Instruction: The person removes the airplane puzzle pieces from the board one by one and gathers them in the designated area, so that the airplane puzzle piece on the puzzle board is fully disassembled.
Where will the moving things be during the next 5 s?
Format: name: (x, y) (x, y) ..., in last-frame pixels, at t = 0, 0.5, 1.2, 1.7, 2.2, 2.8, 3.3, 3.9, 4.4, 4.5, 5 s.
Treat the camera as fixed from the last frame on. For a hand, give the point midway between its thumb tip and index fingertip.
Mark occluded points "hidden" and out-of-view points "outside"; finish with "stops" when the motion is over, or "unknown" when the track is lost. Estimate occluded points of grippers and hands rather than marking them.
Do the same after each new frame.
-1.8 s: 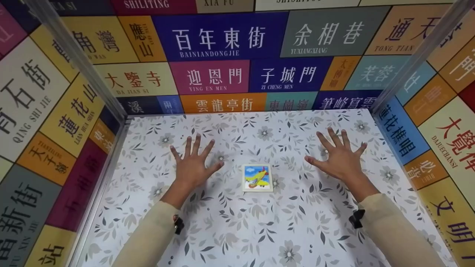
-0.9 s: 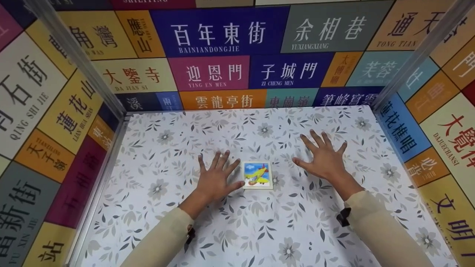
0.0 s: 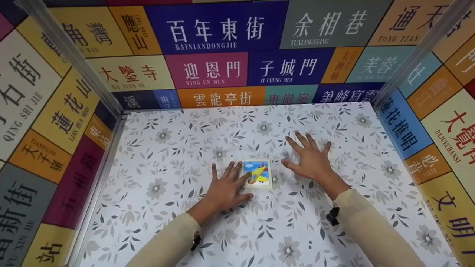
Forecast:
right hand: (290, 145) (283, 147) (275, 151) (269, 153) (262, 157) (257, 160) stops

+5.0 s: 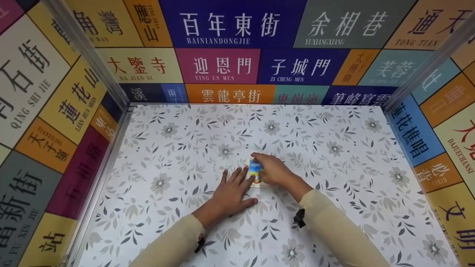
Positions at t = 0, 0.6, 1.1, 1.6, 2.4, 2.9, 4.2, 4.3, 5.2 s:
blue puzzle piece with white cloud: (254, 165) (254, 165) (254, 165) (254, 164) (254, 165) (254, 165) (255, 164) (256, 164) (275, 167)
right hand: (261, 160) (261, 160) (261, 161) (260, 160) (259, 160) (259, 161) (257, 161) (257, 160) (280, 165)

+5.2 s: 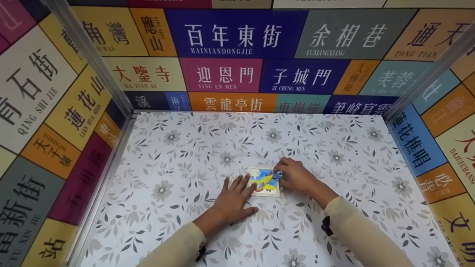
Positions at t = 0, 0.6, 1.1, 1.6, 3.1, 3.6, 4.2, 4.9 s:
blue puzzle piece with white cloud: (277, 176) (290, 176) (295, 174) (295, 173) hidden hidden (295, 172) (295, 172)
right hand: (281, 173) (295, 174) (301, 173) (300, 172) (281, 171) (273, 172) (268, 171) (266, 171)

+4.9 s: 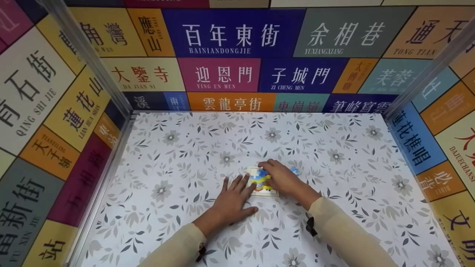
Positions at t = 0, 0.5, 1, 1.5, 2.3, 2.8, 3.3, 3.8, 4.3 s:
blue sky puzzle piece: (263, 172) (263, 172) (262, 172) (263, 173) (263, 173) (263, 172) (263, 172) (270, 170) (281, 171)
right hand: (265, 170) (265, 171) (265, 171) (266, 174) (266, 172) (265, 170) (266, 168) (273, 167) (284, 167)

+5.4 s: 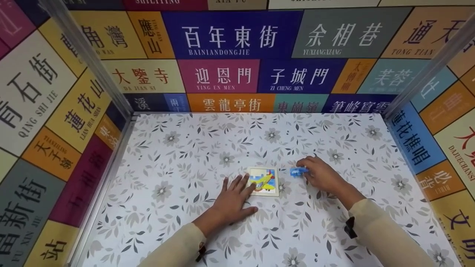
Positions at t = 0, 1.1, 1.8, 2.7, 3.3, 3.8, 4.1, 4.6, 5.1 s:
right hand: (304, 167) (313, 171) (313, 171) (314, 172) (303, 167) (291, 167) (284, 168) (274, 172) (271, 171)

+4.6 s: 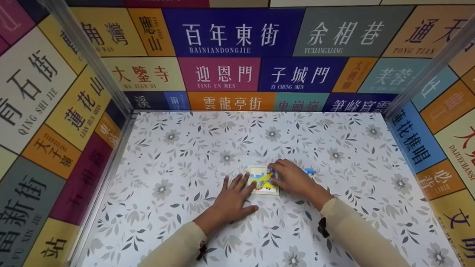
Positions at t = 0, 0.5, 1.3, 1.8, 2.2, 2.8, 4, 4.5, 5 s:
blue and yellow airplane tail puzzle piece: (271, 171) (271, 171) (271, 172) (271, 171) (271, 171) (272, 170) (289, 171) (302, 171) (315, 172)
right hand: (274, 171) (271, 170) (271, 169) (271, 170) (271, 170) (271, 168) (290, 168) (303, 168) (315, 167)

